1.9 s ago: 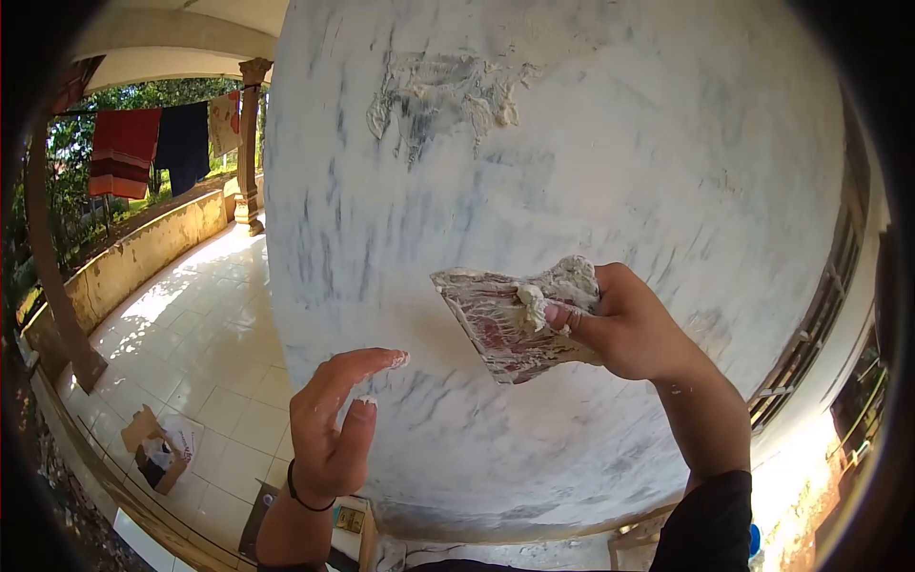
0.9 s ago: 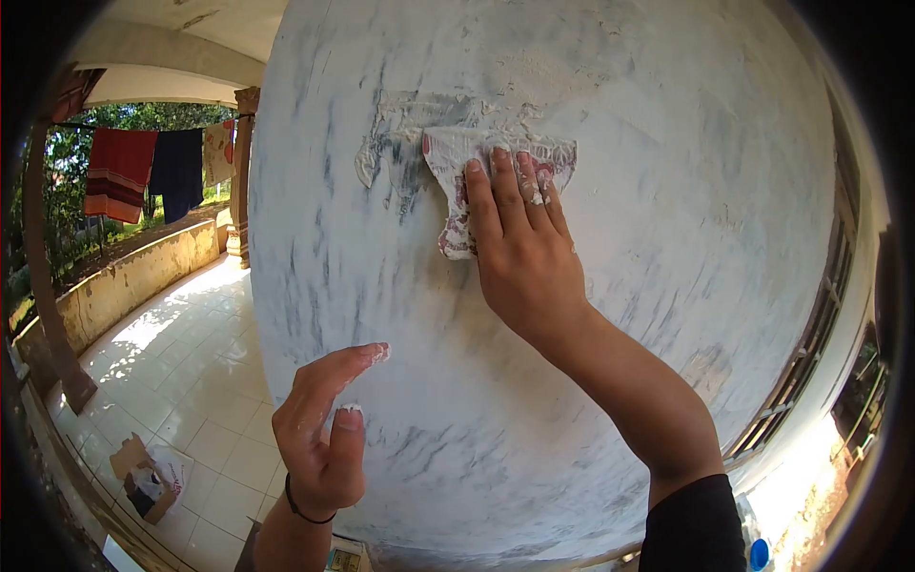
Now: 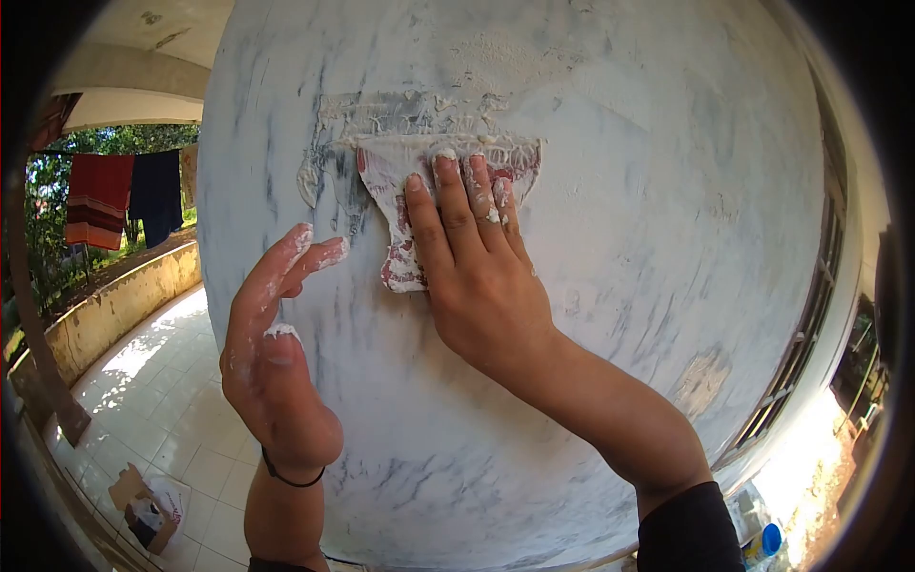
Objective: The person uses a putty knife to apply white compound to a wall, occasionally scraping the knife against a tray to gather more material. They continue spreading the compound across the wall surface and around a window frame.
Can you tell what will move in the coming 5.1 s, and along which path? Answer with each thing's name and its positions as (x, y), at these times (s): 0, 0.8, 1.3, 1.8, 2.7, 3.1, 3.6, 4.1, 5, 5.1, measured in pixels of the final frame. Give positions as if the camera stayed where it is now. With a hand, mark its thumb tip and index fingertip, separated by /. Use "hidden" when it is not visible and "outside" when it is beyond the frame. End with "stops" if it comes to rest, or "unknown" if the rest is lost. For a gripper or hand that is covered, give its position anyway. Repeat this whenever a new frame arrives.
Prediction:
wide red putty knife coated in white compound: (436, 193) (459, 280) (432, 174) (413, 307) (377, 295) (391, 195) (326, 276) (472, 168) (241, 145) (310, 159)
left hand: (272, 330)/(289, 234) (203, 476)/(203, 348) (244, 398)/(254, 305) (237, 441)/(242, 347) (205, 400)/(219, 310) (180, 423)/(196, 323) (110, 503)/(153, 371) (137, 498)/(195, 385) unknown
right hand: (438, 256)/(426, 183) (476, 349)/(458, 270) (432, 237)/(421, 169) (420, 369)/(401, 311) (382, 352)/(362, 290) (395, 261)/(382, 193) (312, 216)/(364, 216) (517, 142)/(536, 155) (241, 219)/(268, 193) (312, 154)/(337, 159)

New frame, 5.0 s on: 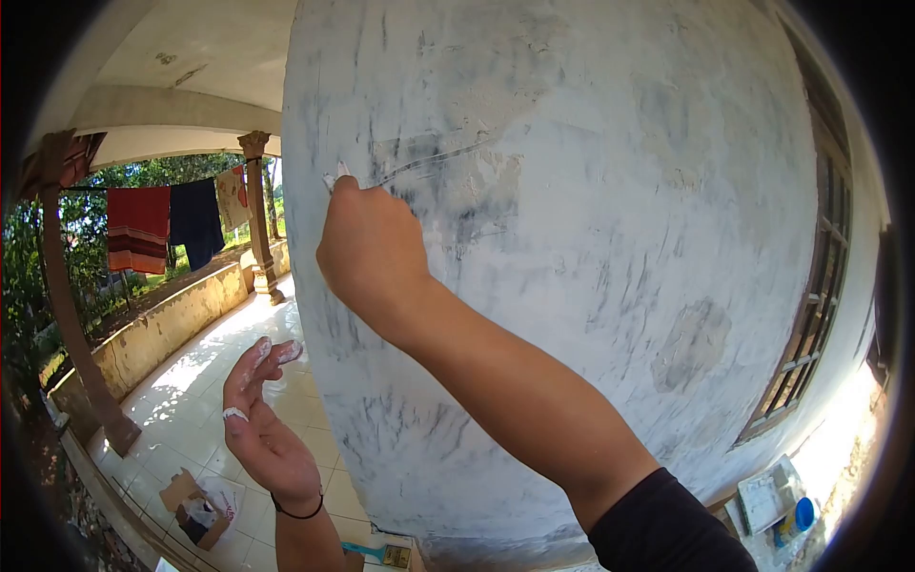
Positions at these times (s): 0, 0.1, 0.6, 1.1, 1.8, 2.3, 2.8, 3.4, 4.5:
wide red putty knife coated in white compound: (340, 180) (383, 187) (502, 138) (357, 238) (431, 270) (439, 182) (440, 211) (422, 164) (382, 97)
left hand: (226, 410)/(258, 342) (229, 404)/(264, 336) (293, 374)/(336, 308) (238, 411)/(274, 346) (287, 389)/(322, 334) (291, 377)/(327, 321) (286, 355)/(324, 302) (287, 367)/(324, 315) (283, 401)/(316, 350)
right hand: (346, 220)/(358, 206) (384, 185)/(396, 186) (514, 175)/(519, 170) (325, 265)/(334, 227) (425, 311)/(415, 278) (453, 149)/(436, 143) (438, 252)/(430, 224) (434, 202)/(424, 171) (416, 102)/(408, 97)

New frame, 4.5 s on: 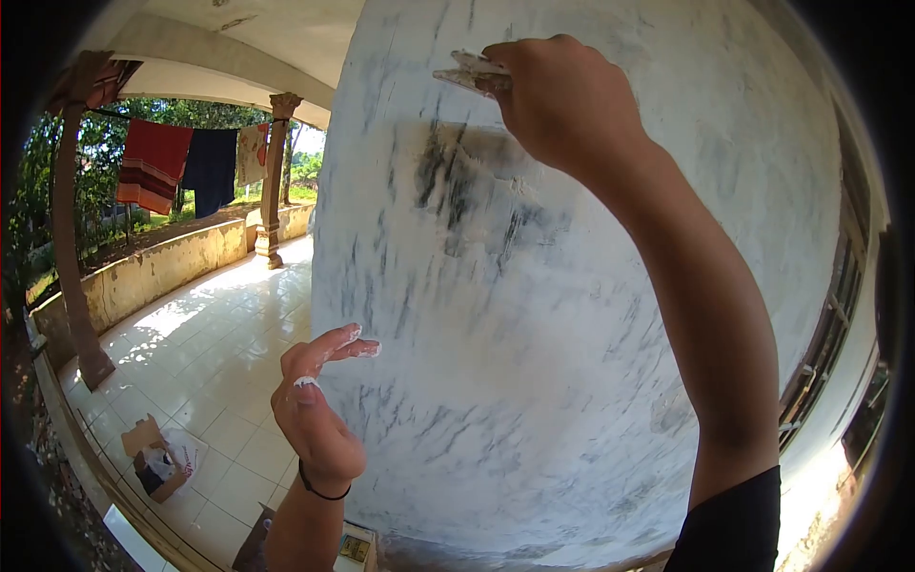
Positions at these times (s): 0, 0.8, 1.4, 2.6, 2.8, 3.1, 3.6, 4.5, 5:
wide red putty knife coated in white compound: (479, 74) (488, 197) (443, 364) (427, 329) (512, 214) (541, 121) (450, 316) (509, 109) (477, 153)
left hand: (302, 386)/(345, 333) (304, 394)/(350, 332) (311, 392)/(362, 337) (321, 378)/(372, 328) (346, 345)/(385, 291) (372, 239)/(409, 194) (350, 281)/(389, 227) (264, 340)/(324, 284) (300, 335)/(349, 294)
right hand: (515, 91)/(505, 83) (512, 239)/(496, 197) (466, 392)/(454, 367) (460, 357)/(453, 334) (527, 198)/(524, 182) (547, 111)/(552, 96) (442, 357)/(438, 334) (515, 83)/(520, 65) (478, 191)/(470, 164)

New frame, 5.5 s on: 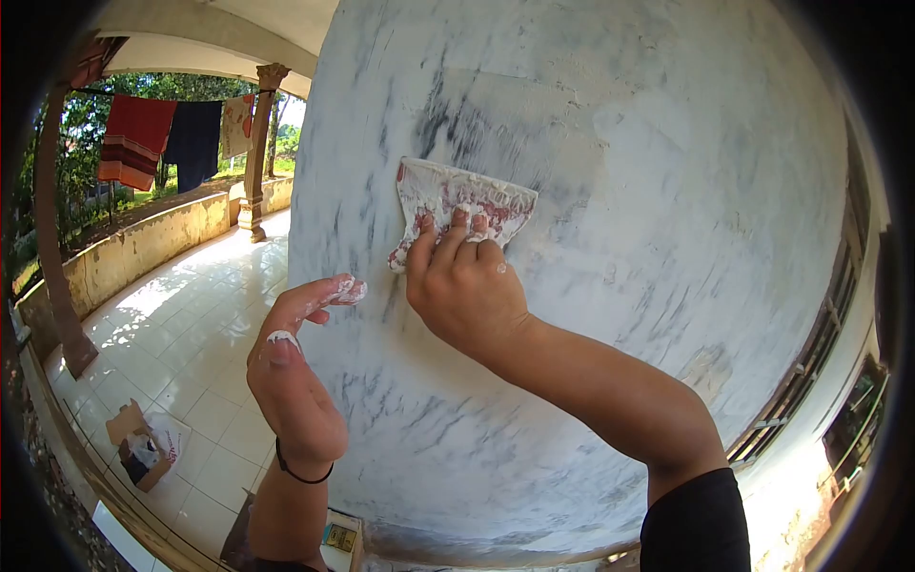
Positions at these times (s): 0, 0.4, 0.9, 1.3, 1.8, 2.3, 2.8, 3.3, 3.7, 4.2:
wide red putty knife coated in white compound: (457, 209) (426, 316) (503, 163) (492, 139) (537, 55) (458, 231) (473, 132) (455, 254) (489, 215) outside
left hand: (273, 337)/(331, 277) (230, 387)/(299, 296) (239, 404)/(317, 306) unknown
right hand: (442, 263)/(443, 230) (433, 357)/(425, 321) (511, 139)/(520, 135) (494, 102)/(500, 81) (550, 26)/(554, 3) (434, 275)/(432, 240) (518, 180)/(498, 143) (439, 307)/(433, 264) (513, 209)/(505, 193) outside

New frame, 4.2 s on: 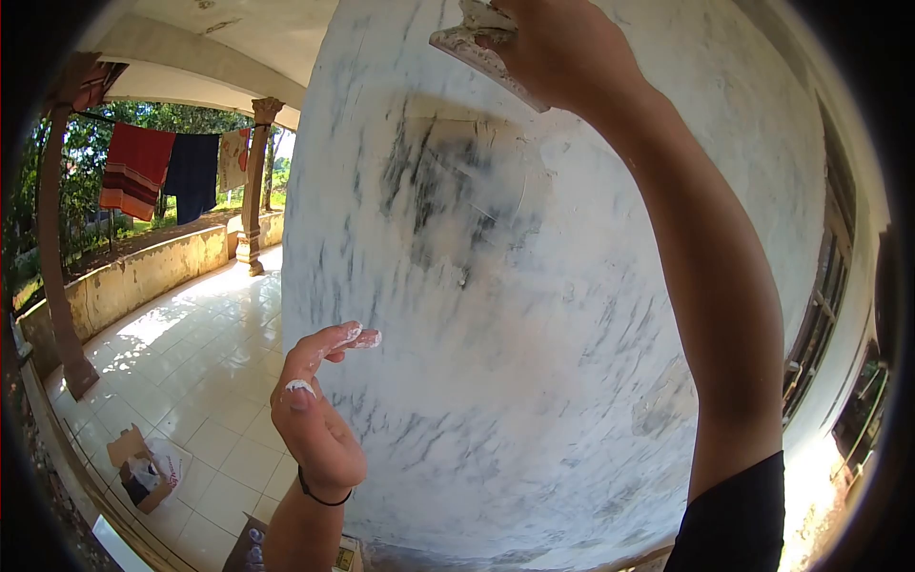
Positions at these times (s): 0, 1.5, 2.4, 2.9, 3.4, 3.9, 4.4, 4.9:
wide red putty knife coated in white compound: (483, 46) (729, 564) (729, 551) (720, 553) (729, 552) (713, 556) stops
left hand: (294, 385)/(346, 326) (722, 514)/(721, 518) (723, 529)/(721, 536) (713, 535)/(710, 542) (709, 539)/(707, 545) stops
right hand: (496, 40)/(495, 29) (740, 562)/(735, 562) (735, 552)/(731, 555) (727, 552)/(721, 557) (730, 554)/(731, 552) (716, 558)/(715, 557) stops

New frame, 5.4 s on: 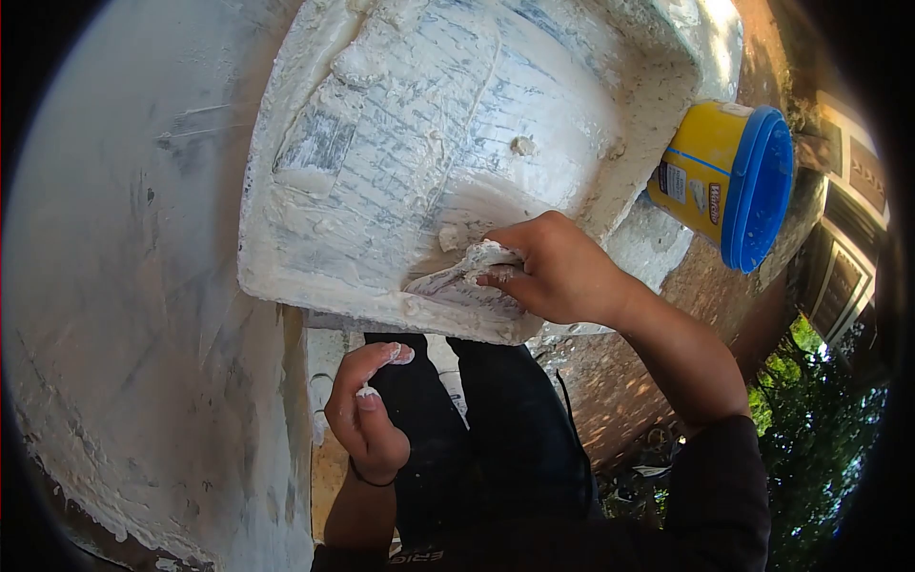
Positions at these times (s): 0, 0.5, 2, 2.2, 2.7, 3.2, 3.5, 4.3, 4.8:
wide red putty knife coated in white compound: (466, 280) (448, 273) (437, 269) (458, 252) (520, 342) hidden hidden hidden outside
left hand: (365, 389)/(385, 349) (378, 382)/(403, 333) (336, 404)/(359, 348) (336, 407)/(359, 352) (324, 499)/(352, 437) unknown
right hand: (492, 282)/(476, 259) (466, 268)/(454, 245) (442, 246)/(442, 223) (466, 230)/(475, 211) (591, 306)/(544, 256) unknown

